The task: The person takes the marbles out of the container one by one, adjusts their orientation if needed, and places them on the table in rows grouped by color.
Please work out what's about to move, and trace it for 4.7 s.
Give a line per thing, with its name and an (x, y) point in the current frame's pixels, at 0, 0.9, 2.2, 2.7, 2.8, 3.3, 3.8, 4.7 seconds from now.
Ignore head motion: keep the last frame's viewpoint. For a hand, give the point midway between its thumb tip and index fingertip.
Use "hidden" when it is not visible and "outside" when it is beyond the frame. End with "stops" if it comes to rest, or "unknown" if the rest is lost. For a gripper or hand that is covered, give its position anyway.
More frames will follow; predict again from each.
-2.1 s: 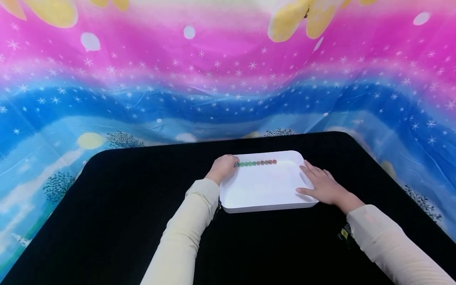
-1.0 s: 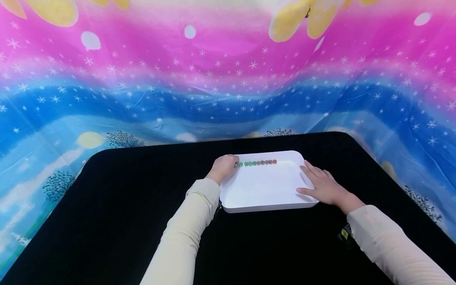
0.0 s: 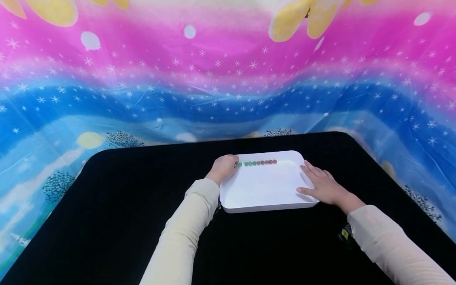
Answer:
green glass marble: (237, 165) (236, 163) (231, 163) (223, 162) (221, 162) (213, 163) (206, 168) (202, 175)
left hand: (240, 166) (240, 163) (233, 164) (226, 164) (224, 164) (215, 164) (208, 169) (205, 176)

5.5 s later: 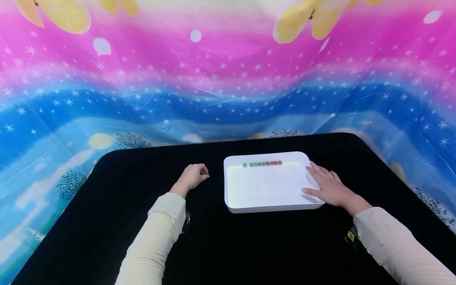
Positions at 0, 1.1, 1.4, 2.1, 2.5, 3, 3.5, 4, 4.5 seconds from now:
left hand: (210, 176) (209, 176) (209, 176) (210, 175) (215, 173) (221, 169) (230, 166) (237, 166) (243, 165)

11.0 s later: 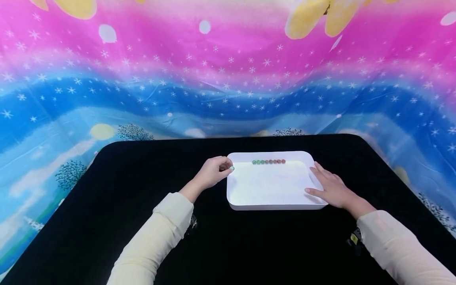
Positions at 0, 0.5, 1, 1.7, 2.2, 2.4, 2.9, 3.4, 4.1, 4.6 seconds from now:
green glass marble: (232, 169) (221, 168) (211, 169) (200, 169) (196, 169) stops
left hand: (235, 169) (224, 170) (214, 170) (202, 169) (198, 169) (197, 170) stops

